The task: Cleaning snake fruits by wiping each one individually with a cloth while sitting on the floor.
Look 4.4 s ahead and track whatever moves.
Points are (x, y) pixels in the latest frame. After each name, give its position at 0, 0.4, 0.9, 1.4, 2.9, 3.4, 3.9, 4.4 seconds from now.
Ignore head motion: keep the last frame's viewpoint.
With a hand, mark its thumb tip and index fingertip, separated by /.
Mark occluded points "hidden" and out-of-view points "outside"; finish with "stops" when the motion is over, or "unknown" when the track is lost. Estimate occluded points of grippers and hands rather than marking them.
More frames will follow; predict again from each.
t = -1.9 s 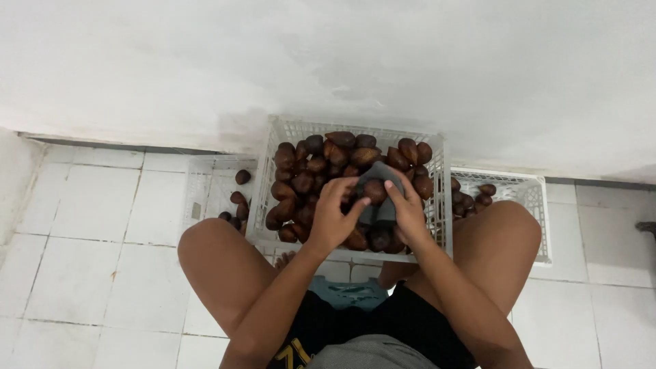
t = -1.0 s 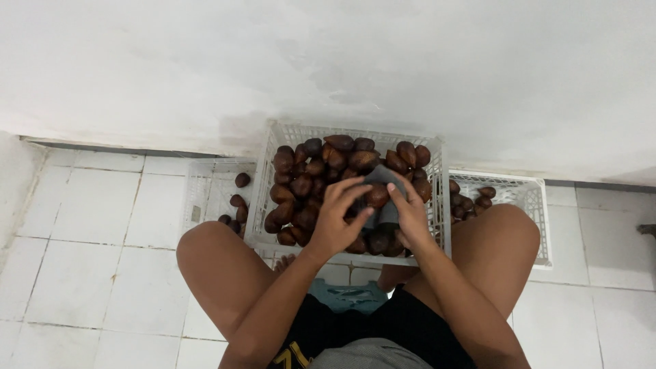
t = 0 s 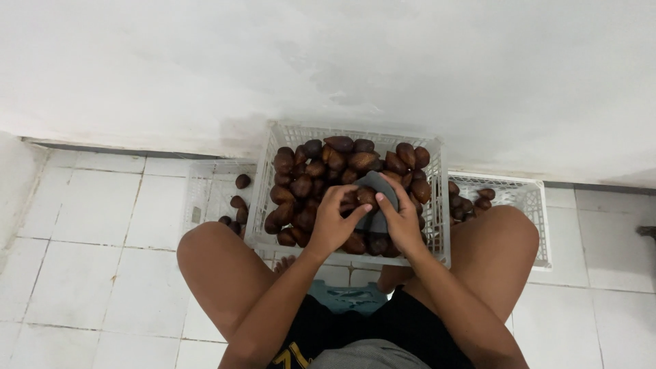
grey cloth: (381, 195) (370, 196) (383, 204) (368, 199) (382, 201) (364, 199) (366, 197) (373, 199)
brown snake fruit: (366, 198) (358, 203) (372, 206) (358, 207) (368, 208) (352, 206) (353, 203) (363, 207)
left hand: (370, 204)/(357, 187) (356, 196)/(358, 188) (373, 216)/(381, 196) (356, 199)/(361, 202) (374, 219)/(370, 197) (360, 215)/(355, 199) (360, 211)/(353, 194) (369, 215)/(365, 196)
right hand: (380, 192)/(381, 174) (362, 212)/(365, 187) (388, 190)/(381, 180) (360, 212)/(366, 188) (386, 191)/(378, 177) (363, 214)/(360, 187) (366, 212)/(366, 186) (380, 192)/(369, 176)

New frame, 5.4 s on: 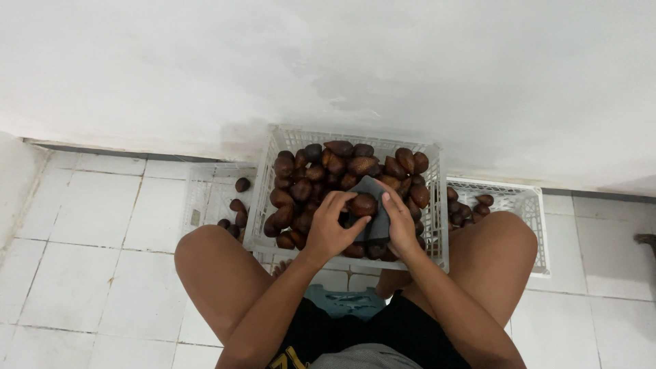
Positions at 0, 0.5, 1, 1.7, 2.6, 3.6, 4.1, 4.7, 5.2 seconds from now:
grey cloth: (376, 205) (368, 204) (374, 204) (377, 205) (361, 203) (375, 207) (374, 208) (373, 207) (366, 205)
brown snake fruit: (362, 205) (356, 209) (359, 208) (364, 209) (346, 211) (362, 212) (361, 214) (362, 216) (353, 215)
left hand: (369, 216)/(357, 195) (367, 219)/(354, 201) (370, 216)/(358, 195) (371, 218)/(364, 196) (356, 212)/(351, 194) (373, 221)/(362, 203) (372, 221)/(365, 204) (375, 222)/(367, 204) (370, 220)/(359, 210)
right hand: (386, 193)/(375, 180) (368, 212)/(368, 186) (377, 208)/(376, 184) (385, 197)/(375, 181) (357, 223)/(354, 200) (382, 201)/(370, 183) (379, 209)/(373, 187) (375, 211)/(372, 188) (366, 219)/(361, 196)

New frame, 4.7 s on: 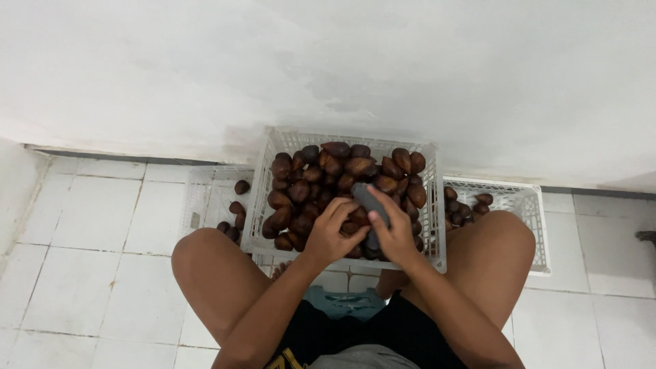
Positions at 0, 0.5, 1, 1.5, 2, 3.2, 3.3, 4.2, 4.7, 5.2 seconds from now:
grey cloth: (370, 207) (362, 205) (377, 209) (372, 210) (379, 218) (377, 207) (373, 205) (379, 207) (377, 205) (366, 206)
left hand: (372, 221)/(364, 204) (367, 219)/(356, 210) (368, 214)/(354, 195) (368, 225)/(365, 212) (369, 219)/(360, 193) (372, 212)/(368, 202) (373, 218)/(366, 204) (362, 212)/(368, 200) (361, 214)/(362, 201) (356, 208)/(361, 192)
right hand: (372, 211)/(368, 188) (363, 219)/(358, 195) (379, 205)/(377, 183) (382, 204)/(368, 187) (386, 193)/(380, 192) (384, 214)/(386, 188) (376, 216)/(379, 189) (397, 208)/(392, 183) (395, 202)/(391, 180) (365, 229)/(367, 200)

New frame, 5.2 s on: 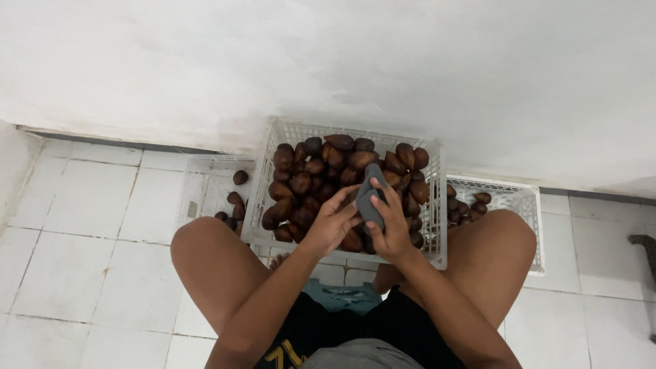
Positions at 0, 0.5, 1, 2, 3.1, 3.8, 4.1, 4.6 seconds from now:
grey cloth: (370, 198) (367, 201) (378, 213) (375, 202) (378, 201) (379, 199) (388, 199) (382, 199)
brown snake fruit: (358, 206) (350, 205) (367, 210) (367, 211) (376, 212) (370, 213) (377, 211) (367, 199)
left hand: (359, 200)/(364, 184) (358, 203)/(361, 190) (364, 219)/(377, 200) (377, 222)/(363, 203) (376, 225)/(375, 199) (378, 226)/(369, 199) (379, 225)/(374, 197) (367, 212)/(365, 185)
right hand: (368, 221)/(372, 192) (364, 226)/(364, 200) (385, 187)/(377, 182) (386, 205)/(377, 185) (393, 185)/(378, 185) (392, 196)/(382, 182) (409, 185)/(392, 182) (378, 192)/(382, 177)

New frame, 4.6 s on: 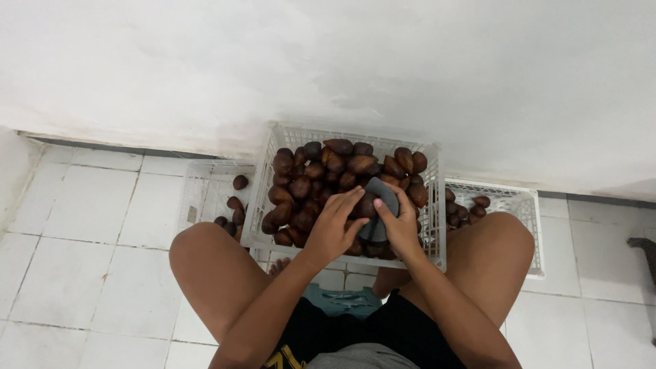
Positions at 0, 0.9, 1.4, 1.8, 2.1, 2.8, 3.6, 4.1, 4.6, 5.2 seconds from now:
grey cloth: (381, 205) (373, 204) (367, 204) (377, 199) (379, 198) (377, 197) (372, 199) (368, 201) (373, 203) (368, 198)
brown snake fruit: (367, 205) (354, 203) (348, 205) (360, 204) (363, 201) (358, 200) (360, 206) (353, 203) (361, 203) (352, 204)
left hand: (367, 218)/(365, 190) (360, 208)/(352, 189) (359, 205)/(355, 189) (356, 208)/(353, 191) (360, 206)/(357, 189) (359, 210)/(352, 190) (366, 215)/(360, 194) (366, 212)/(350, 196) (370, 212)/(353, 197) (362, 214)/(359, 200)
right hand: (378, 198)/(381, 182) (358, 224)/(375, 185) (355, 219)/(366, 188) (356, 218)/(376, 178) (359, 215)/(380, 177) (358, 216)/(376, 174) (383, 201)/(378, 177) (369, 214)/(369, 186) (384, 204)/(379, 182) (364, 219)/(367, 190)

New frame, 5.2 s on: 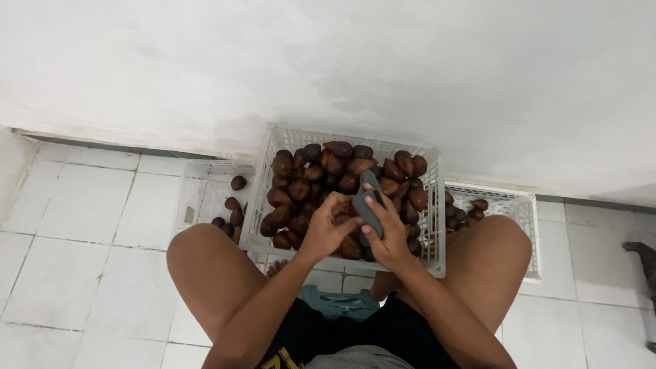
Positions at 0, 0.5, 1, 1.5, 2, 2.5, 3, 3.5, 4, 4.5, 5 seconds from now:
grey cloth: (368, 203) (362, 201) (332, 205) (349, 218) (368, 213) (364, 208) (357, 209) (376, 208) (373, 218) stops
brown snake fruit: (352, 208) (348, 203) (317, 207) (331, 210) (350, 212) (347, 212) (339, 213) (354, 213) (359, 226) stops
left hand: (362, 218)/(358, 204) (353, 217)/(336, 201) (327, 214)/(320, 194) (343, 216)/(335, 193) (361, 210)/(359, 203) (360, 220)/(361, 199) (352, 218)/(351, 198) (361, 220)/(355, 203) (373, 234)/(369, 224) (359, 213)/(362, 211) (362, 216)/(364, 213)
right hand: (363, 223)/(367, 194) (378, 190)/(368, 174) (343, 210)/(339, 181) (351, 222)/(349, 193) (368, 216)/(369, 187) (361, 221)/(364, 194) (351, 229)/(355, 202) (382, 207)/(382, 187) (373, 219)/(367, 206) (364, 226)/(367, 200) (362, 223)/(366, 203)

